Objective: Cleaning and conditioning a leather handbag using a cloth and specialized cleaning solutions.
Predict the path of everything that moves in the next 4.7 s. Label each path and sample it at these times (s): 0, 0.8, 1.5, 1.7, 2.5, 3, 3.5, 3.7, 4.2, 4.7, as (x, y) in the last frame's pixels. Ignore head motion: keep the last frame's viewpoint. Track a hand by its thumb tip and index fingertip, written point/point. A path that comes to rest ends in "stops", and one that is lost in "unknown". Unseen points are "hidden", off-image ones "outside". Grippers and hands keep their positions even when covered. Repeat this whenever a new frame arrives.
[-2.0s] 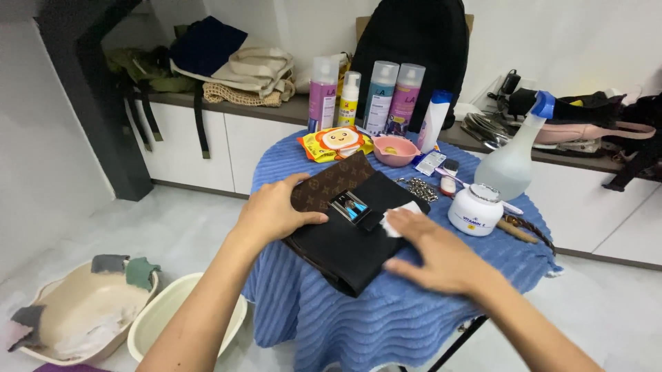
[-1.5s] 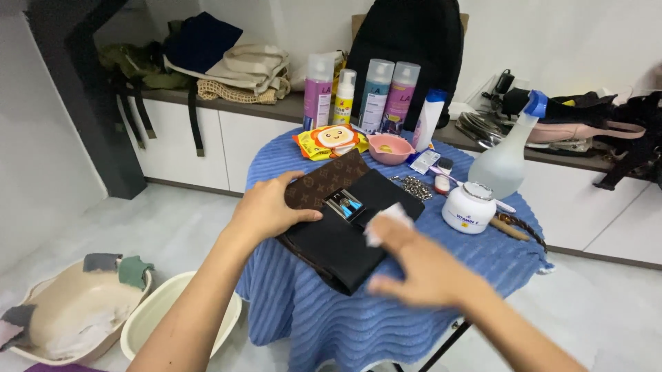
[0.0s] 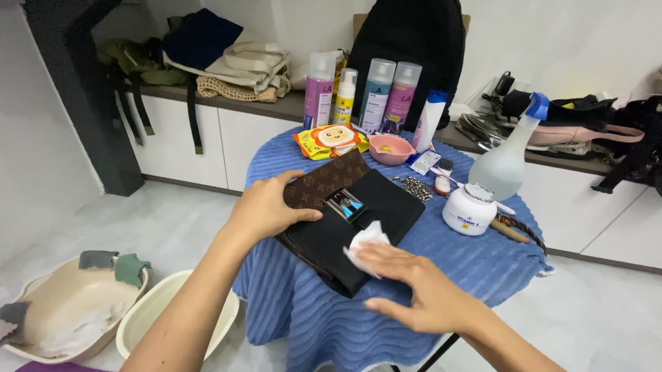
white cleaning wipe: (367, 247) (427, 211) (404, 229) (399, 216) (358, 183) (372, 208) (402, 226) (424, 230) (395, 217) (401, 210)
left hand: (320, 218)/(298, 174) (319, 218)/(299, 174) (313, 215)/(309, 163) (390, 226)/(370, 174) (365, 191)/(363, 189) (343, 171)/(345, 175) (388, 191)/(390, 188) (403, 208)/(403, 197) (395, 195)/(379, 191) (392, 206)/(395, 196)
right hand: (363, 306)/(351, 264) (436, 193)/(434, 175) (393, 199)/(399, 194) (388, 190)/(398, 182) (370, 203)/(373, 182) (398, 200)/(381, 189) (426, 196)/(416, 169) (434, 192)/(432, 171) (456, 190)/(388, 196) (425, 214)/(431, 167)

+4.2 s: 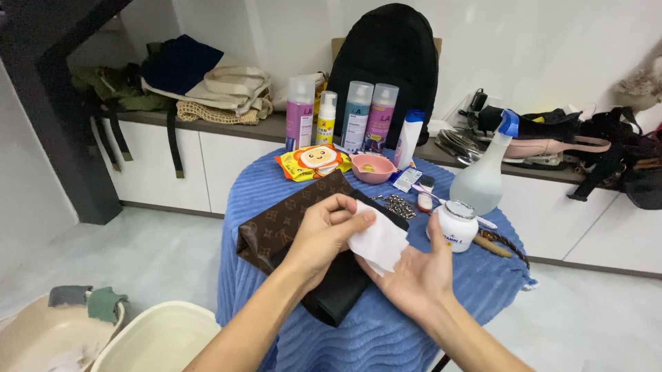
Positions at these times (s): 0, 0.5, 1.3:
white cleaning wipe: (378, 239) (383, 232) (364, 249)
left hand: (375, 218)/(360, 214) (373, 229)/(376, 218) (323, 217)/(335, 204)
right hand: (435, 209)/(370, 217) (406, 235)/(409, 188) (349, 312)/(353, 254)

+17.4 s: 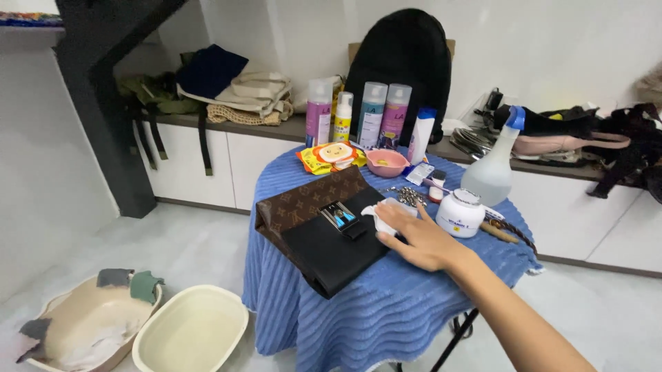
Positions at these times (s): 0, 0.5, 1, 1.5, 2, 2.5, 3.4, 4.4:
brown monogram and black leather handbag: (333, 228) (333, 228) (333, 228) (333, 228) (333, 228) (333, 228) (338, 170) (350, 197)
white cleaning wipe: (389, 216) (369, 212) (381, 245) (343, 267) (414, 222) (342, 260) (439, 216) (265, 192)
right hand: (378, 234)/(371, 211) (360, 244)/(350, 211) (341, 310)/(374, 240) (347, 301)/(333, 264) (418, 230)/(416, 234) (304, 328)/(336, 251) (442, 220)/(437, 200) (241, 188)/(261, 184)

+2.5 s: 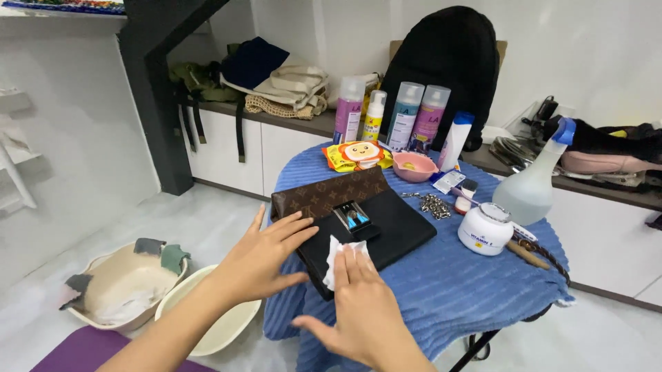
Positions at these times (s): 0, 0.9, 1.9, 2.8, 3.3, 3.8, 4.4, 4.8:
brown monogram and black leather handbag: (353, 227) (351, 172) (365, 199) (360, 194) (353, 186) (350, 186) (356, 186) (351, 172)
white cleaning wipe: (344, 260) (452, 230) (275, 186) (470, 153) (363, 148) (415, 164) (360, 205) (411, 199)
left hand: (307, 282)/(316, 231) (313, 141)/(297, 147) (324, 207)/(307, 185) (327, 195)/(312, 173) (330, 207)/(329, 199) (329, 207)/(327, 195) (319, 187)/(328, 186) (328, 163)/(324, 164)
right hand: (299, 321)/(339, 252) (454, 235)/(452, 213) (252, 180)/(273, 178) (479, 164)/(465, 183) (326, 196)/(352, 153) (388, 193)/(399, 167) (367, 233)/(354, 215) (422, 210)/(413, 200)

